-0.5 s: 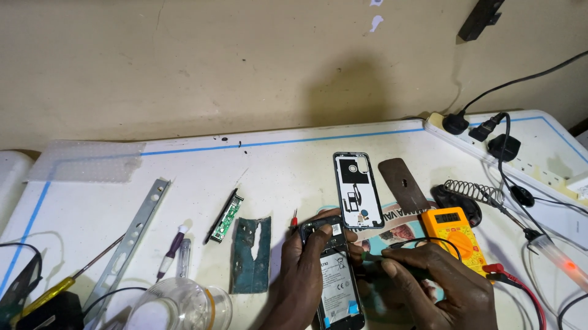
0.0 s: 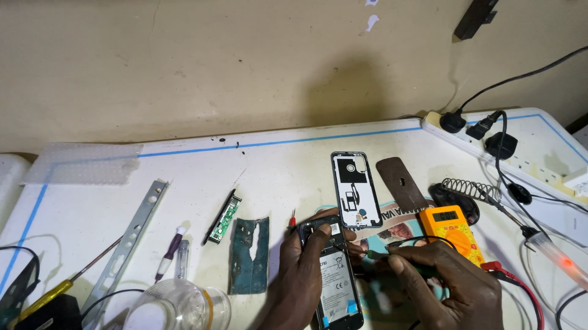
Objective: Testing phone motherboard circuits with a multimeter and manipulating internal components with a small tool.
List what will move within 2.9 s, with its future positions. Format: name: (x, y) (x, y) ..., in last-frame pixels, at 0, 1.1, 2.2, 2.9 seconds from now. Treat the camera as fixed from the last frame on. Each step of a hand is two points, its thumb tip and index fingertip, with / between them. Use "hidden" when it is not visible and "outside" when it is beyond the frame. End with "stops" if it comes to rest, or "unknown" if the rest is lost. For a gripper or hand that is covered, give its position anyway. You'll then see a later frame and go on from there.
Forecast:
small green screwdriver: (397, 260) (387, 253) (401, 253) (400, 255)
left hand: (326, 224)/(339, 211) (323, 225)/(338, 214) (344, 236)/(344, 214) (345, 237)/(343, 215)
right hand: (395, 259)/(392, 258) (386, 253)/(385, 247) (406, 258)/(406, 251) (406, 263)/(406, 253)

